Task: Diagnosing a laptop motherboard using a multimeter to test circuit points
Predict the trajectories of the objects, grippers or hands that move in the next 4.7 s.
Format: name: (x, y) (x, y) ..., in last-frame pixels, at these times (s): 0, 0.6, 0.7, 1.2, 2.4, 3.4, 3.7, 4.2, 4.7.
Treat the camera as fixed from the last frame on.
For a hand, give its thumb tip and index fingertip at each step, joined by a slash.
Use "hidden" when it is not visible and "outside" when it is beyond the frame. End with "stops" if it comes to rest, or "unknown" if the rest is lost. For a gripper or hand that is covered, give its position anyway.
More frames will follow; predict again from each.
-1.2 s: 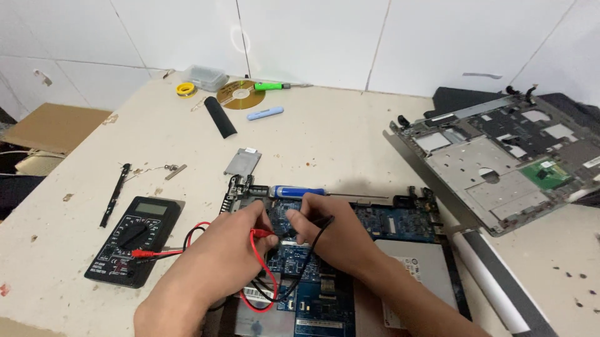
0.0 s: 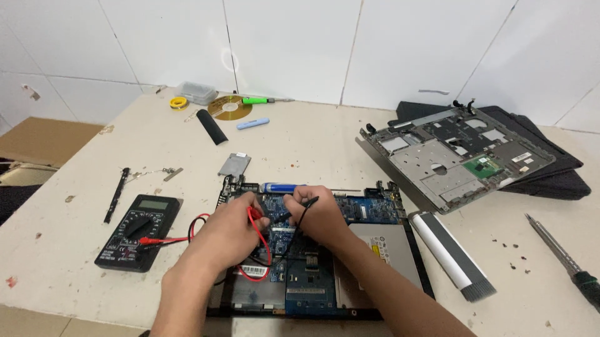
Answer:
red multimeter probe: (256, 214) (259, 211) (263, 210) (261, 207) (259, 212) (260, 214) (259, 213) (264, 213) (266, 194)
black multimeter probe: (294, 212) (294, 210) (296, 208) (296, 209) (296, 211) (296, 210) (296, 210) (295, 211) (282, 187)
left hand: (264, 222)/(258, 219) (266, 220)/(258, 221) (271, 219)/(261, 218) (269, 217)/(260, 215) (266, 223)/(262, 226) (260, 225)/(262, 227) (259, 224)/(262, 228) (268, 222)/(264, 226) (272, 202)/(280, 200)
right hand: (284, 197)/(300, 212) (286, 198)/(307, 213) (286, 195)/(308, 210) (285, 194)/(312, 203) (289, 194)/(307, 211) (287, 192)/(304, 211) (290, 194)/(307, 209) (290, 194)/(308, 207) (278, 189)/(280, 181)

